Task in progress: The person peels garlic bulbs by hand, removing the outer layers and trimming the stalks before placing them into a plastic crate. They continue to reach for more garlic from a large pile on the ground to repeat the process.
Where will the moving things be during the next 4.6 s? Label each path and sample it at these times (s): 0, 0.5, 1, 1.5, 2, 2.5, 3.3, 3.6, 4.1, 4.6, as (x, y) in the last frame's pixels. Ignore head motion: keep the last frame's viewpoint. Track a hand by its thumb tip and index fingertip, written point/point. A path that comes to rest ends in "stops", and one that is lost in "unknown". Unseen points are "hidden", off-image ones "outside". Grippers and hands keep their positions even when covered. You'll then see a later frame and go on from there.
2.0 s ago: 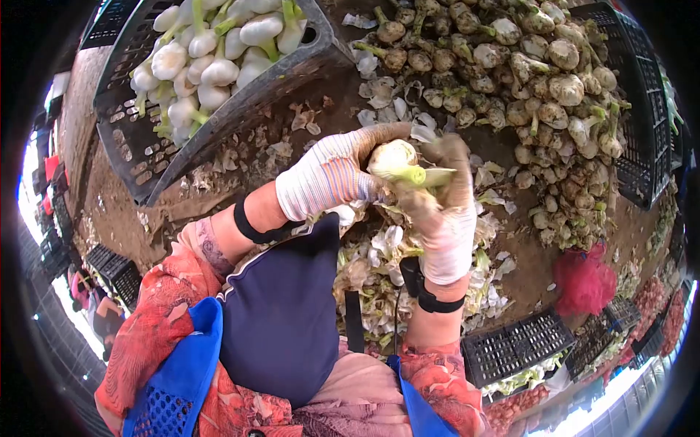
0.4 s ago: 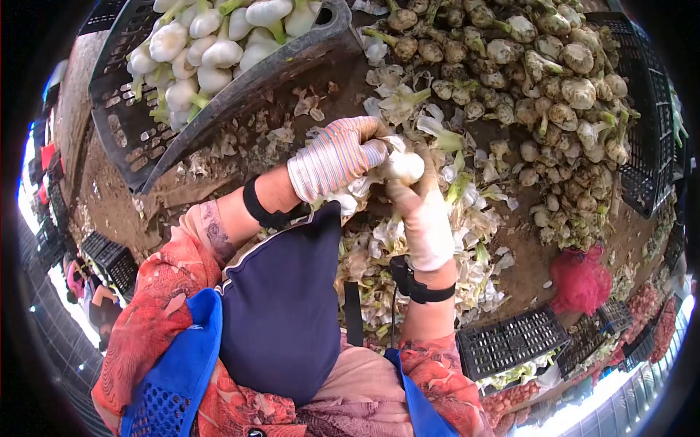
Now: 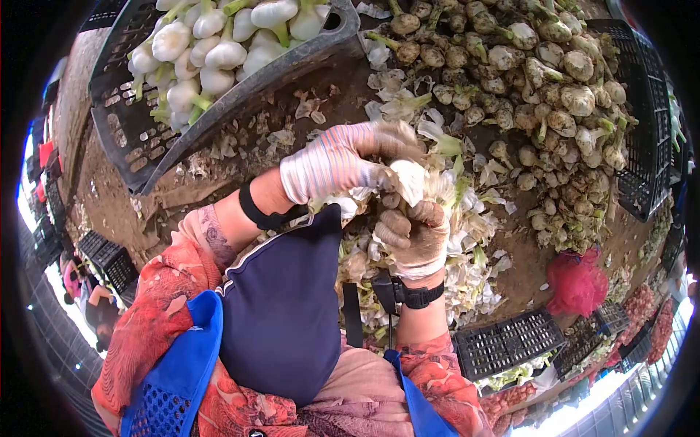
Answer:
large garlic bulb with green stalk: (407, 178) (130, 79) (211, 88) stops
small garlic bulb with stalk: hidden hidden (442, 152) (427, 169) (418, 173) (411, 159) (430, 180) (419, 174) (412, 177) (425, 177)
left hand: (397, 171)/(411, 146) (378, 142)/(386, 133) (423, 168)/(453, 125) (430, 200)/(453, 149) (425, 205)/(437, 158) (421, 193)/(431, 144) (407, 183)/(417, 166) (406, 145)/(407, 145) (367, 92)/(386, 109) (391, 147)/(398, 140)
right hand: (421, 204)/(396, 174) (414, 139)/(444, 75) (450, 162)/(456, 138) (442, 182)/(440, 145) (434, 186)/(424, 162) (437, 183)/(437, 167) (423, 198)/(440, 159) (414, 191)/(424, 158) (416, 196)/(413, 171) (426, 196)/(432, 161)

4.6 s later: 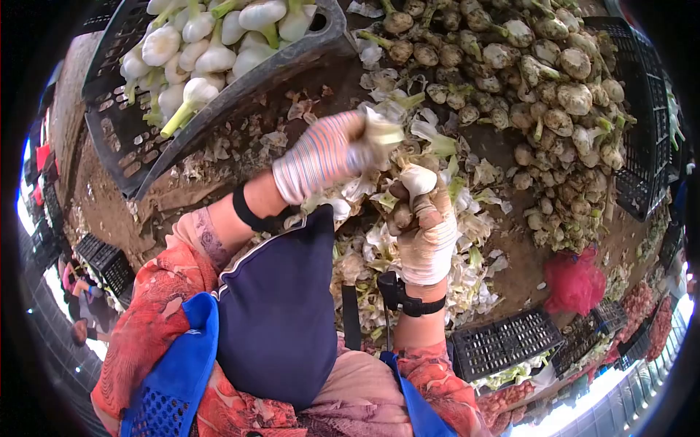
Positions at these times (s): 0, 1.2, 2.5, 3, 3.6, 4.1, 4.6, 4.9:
small garlic bulb with stalk: hidden hidden (405, 165) (404, 157) (411, 176) (419, 181) (399, 175) (415, 172)
left hand: (382, 149)/(389, 142) (370, 155)/(371, 156) (399, 195)/(426, 143) (408, 147)/(409, 137) (408, 199)/(430, 152) (395, 182)/(409, 167) (394, 136)/(399, 143) (347, 79)/(365, 92)
right hand: (418, 199)/(425, 162) (509, 152)/(514, 146) (417, 173)/(415, 149) (419, 177)/(419, 161) (425, 189)/(436, 160) (415, 193)/(432, 165) (408, 185)/(408, 155) (411, 188)/(409, 161)

